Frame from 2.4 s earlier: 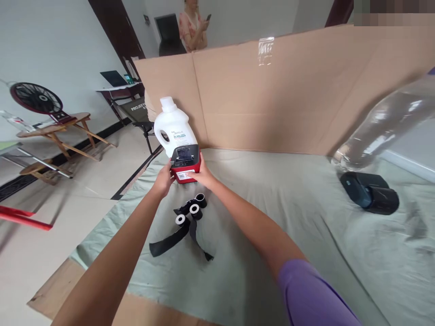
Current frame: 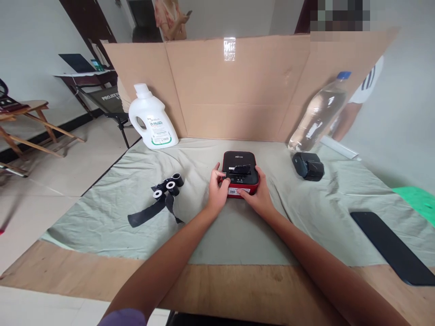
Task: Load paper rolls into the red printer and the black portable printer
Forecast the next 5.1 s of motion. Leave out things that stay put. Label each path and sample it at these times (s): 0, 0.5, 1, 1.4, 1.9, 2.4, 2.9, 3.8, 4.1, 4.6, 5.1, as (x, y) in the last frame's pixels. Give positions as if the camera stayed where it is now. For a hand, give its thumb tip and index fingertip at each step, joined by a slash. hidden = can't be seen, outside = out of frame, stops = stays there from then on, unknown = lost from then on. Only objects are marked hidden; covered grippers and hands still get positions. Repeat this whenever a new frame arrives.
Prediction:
black paper roll with white end: hidden hidden hidden hidden (237, 163) (169, 153) (167, 165) stops
black paper roll with white end: (171, 187) (171, 187) (171, 187) (171, 187) (171, 187) (171, 187) (171, 187) (166, 196) (167, 195) (172, 186) (189, 171)
right hand: (238, 190)/(255, 167) (249, 179)/(254, 163) (256, 162)/(249, 157) (242, 163)/(237, 166) (237, 166)/(236, 166) (167, 158)/(168, 151) (165, 167)/(164, 158) (165, 194)/(152, 198) (167, 191)/(155, 195) (174, 188)/(169, 185) (192, 178)/(186, 170)

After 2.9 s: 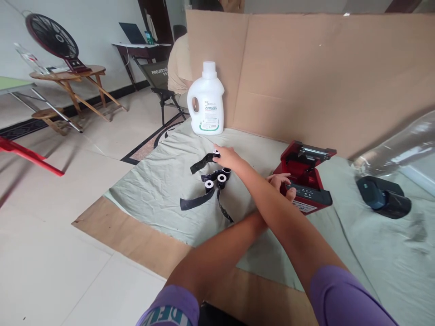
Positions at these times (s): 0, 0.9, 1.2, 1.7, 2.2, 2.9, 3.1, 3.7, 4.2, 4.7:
red printer with black lid: (304, 185) (306, 185) (306, 185) (307, 186) (318, 191) stops
black paper roll with white end: (222, 180) (216, 188) (217, 187) (221, 178) (257, 172) (308, 168) (309, 169) (300, 177) (296, 181) (302, 185)
left hand: (294, 190)/(291, 185) (293, 189)/(294, 185) (293, 189)/(294, 185) (292, 189)/(293, 185) (300, 199)/(301, 193) (317, 165)/(307, 160) (322, 168)/(307, 161) (303, 183)/(302, 168) (303, 188)/(303, 184) (302, 187)/(289, 182)
right hand: (215, 157)/(214, 146) (218, 187)/(205, 187) (221, 184)/(207, 185) (226, 182)/(221, 178) (268, 183)/(264, 173) (336, 184)/(341, 172) (336, 182)/(332, 171) (317, 178)/(313, 173) (309, 180)/(304, 176) (335, 167)/(333, 158)

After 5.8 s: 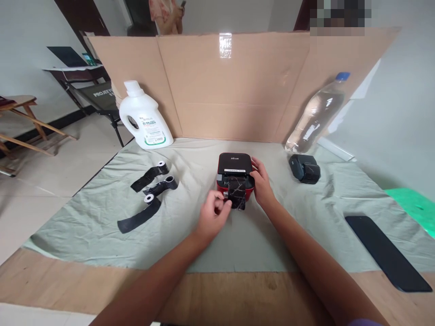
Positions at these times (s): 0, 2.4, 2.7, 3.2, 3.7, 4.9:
red printer with black lid: (235, 175) hidden (237, 175) (161, 145) (152, 151) (153, 154)
black portable printer: (304, 168) (304, 168) (304, 168) (304, 168) (304, 168) (241, 178)
left hand: (228, 199)/(221, 200) (176, 170)/(176, 163) (228, 171)/(227, 159) (148, 143)/(145, 128) (136, 150)/(130, 139) (246, 255)/(254, 227)

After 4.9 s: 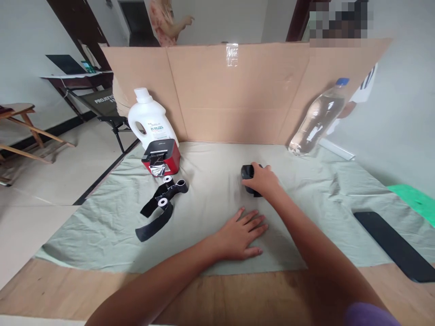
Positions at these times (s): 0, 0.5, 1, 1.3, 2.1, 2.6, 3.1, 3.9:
black portable printer: (251, 178) (239, 181) stops
left hand: (264, 253)/(268, 226) (254, 232)/(259, 225) (229, 177)/(230, 179) (229, 178)/(228, 181) (231, 178)/(226, 181) (229, 179)/(223, 181) (229, 181)/(230, 176) (229, 181)/(230, 175)
right hand: (245, 180)/(254, 167) (237, 170)/(249, 160) (253, 171)/(250, 167) (253, 171)/(256, 165) (253, 172)/(252, 168) (253, 173)/(250, 170) (251, 176)/(246, 168) (245, 170)/(242, 167)

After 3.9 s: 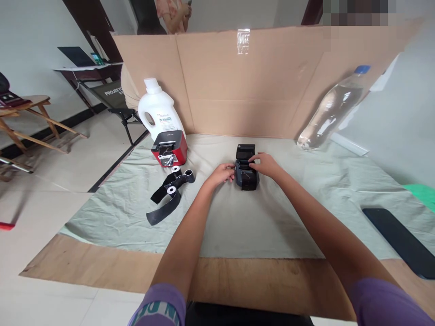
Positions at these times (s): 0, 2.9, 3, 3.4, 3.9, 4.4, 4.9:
black paper roll with dark core: (190, 176) (202, 161) (222, 152) (250, 163) (247, 167) hidden hidden
right hand: (252, 163)/(249, 160) (204, 162)/(198, 154) (223, 152)/(220, 142) (250, 160)/(245, 157) (248, 163)/(245, 163) (255, 154)/(255, 148) (257, 165)/(255, 162)

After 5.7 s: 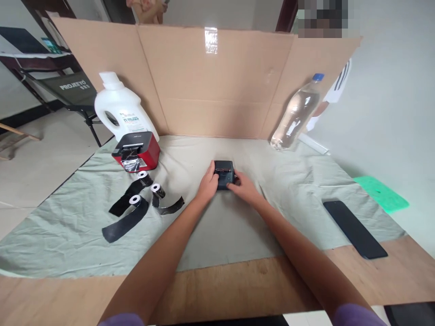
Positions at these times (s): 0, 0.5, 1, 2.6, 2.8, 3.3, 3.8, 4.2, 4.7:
red printer with black lid: (137, 152) (137, 152) (137, 152) (142, 151) (169, 143) (225, 172) (223, 174) stops
black portable printer: (224, 175) (250, 159) (291, 158) (288, 160) stops
left hand: (215, 175)/(214, 161) (245, 160)/(240, 147) (286, 157)/(281, 147) (120, 150)/(126, 146) (146, 147)/(148, 137) (210, 183)/(206, 167) (189, 199)/(192, 194) (157, 221)/(156, 222) (155, 192)/(159, 187)
right hand: (227, 183)/(227, 173) (243, 174)/(257, 153) (285, 167)/(295, 157) (140, 163)/(149, 136) (164, 163)/(176, 132) (222, 191)/(232, 165) (224, 190)/(234, 165) (224, 190)/(229, 166) (226, 190)/(230, 168)

